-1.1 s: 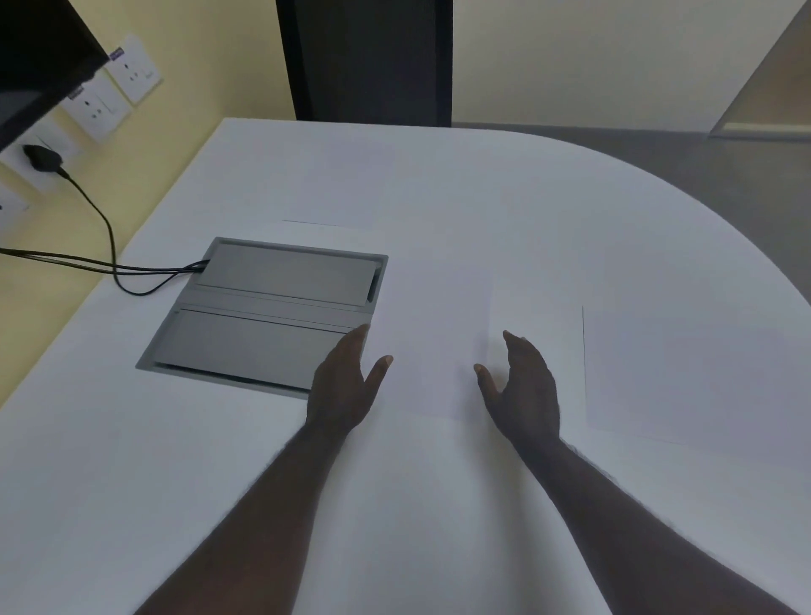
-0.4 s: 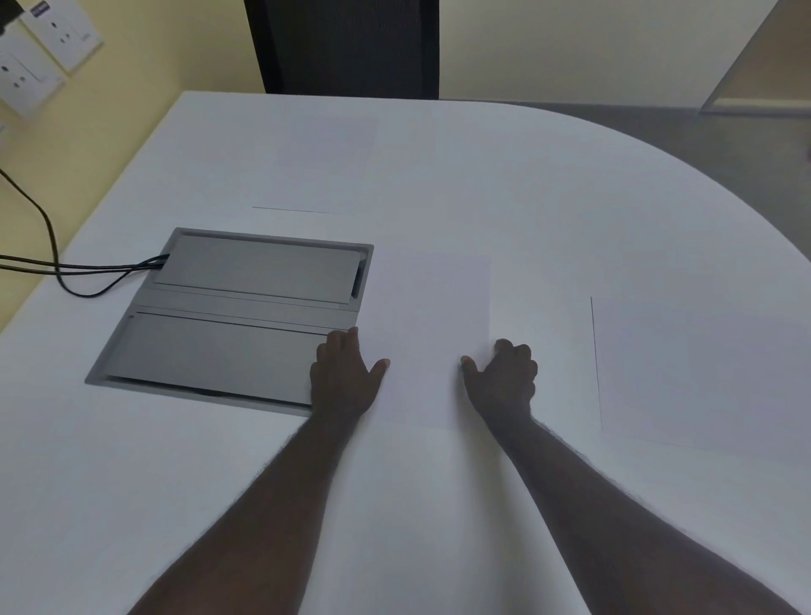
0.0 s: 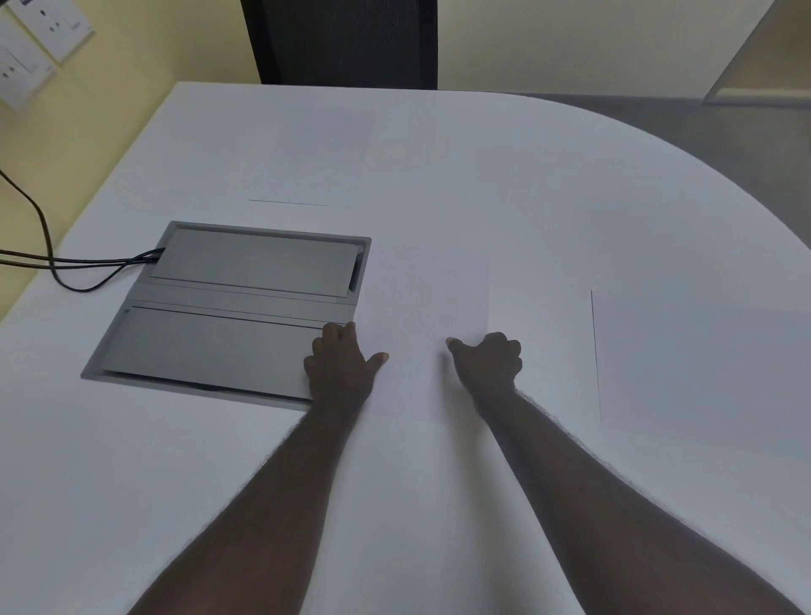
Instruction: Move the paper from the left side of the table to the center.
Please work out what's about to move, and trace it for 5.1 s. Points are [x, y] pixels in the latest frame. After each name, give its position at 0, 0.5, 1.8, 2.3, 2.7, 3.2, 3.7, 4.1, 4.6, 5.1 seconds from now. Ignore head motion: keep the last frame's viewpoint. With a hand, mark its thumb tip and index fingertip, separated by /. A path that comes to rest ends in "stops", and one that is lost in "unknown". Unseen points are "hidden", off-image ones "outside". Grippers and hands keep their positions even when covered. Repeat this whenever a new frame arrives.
white sheet of paper: [421, 330] [421, 330] [432, 328] [426, 339] [431, 397] outside hidden hidden hidden outside
left hand: [382, 352]/[350, 328] [381, 352]/[351, 326] [354, 328]/[358, 339] [318, 337]/[327, 358] [273, 392]/[292, 409] outside unknown
right hand: [453, 340]/[481, 347] [455, 335]/[483, 344] [493, 339]/[492, 340] [518, 345]/[517, 353] [567, 415]/[554, 419] outside unknown

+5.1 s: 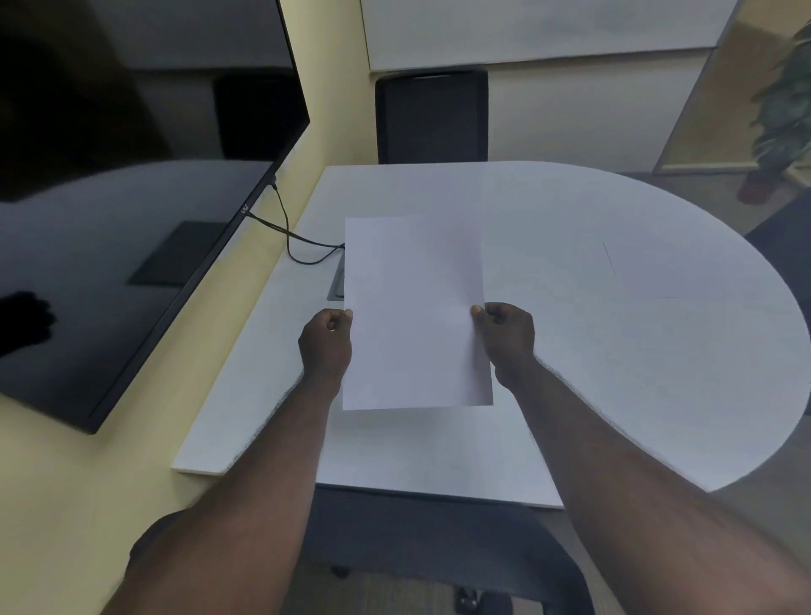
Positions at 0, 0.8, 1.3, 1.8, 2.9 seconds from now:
white sheet of paper: [416, 309] [396, 345] [395, 359] [395, 371] [396, 371]
left hand: [345, 311]/[349, 324] [345, 337]/[346, 347] [351, 354]/[351, 363] [355, 364]/[354, 373] [354, 350]/[346, 360]
right hand: [475, 308]/[470, 315] [444, 352]/[444, 366] [440, 365]/[446, 380] [439, 371]/[439, 377] [442, 352]/[452, 354]

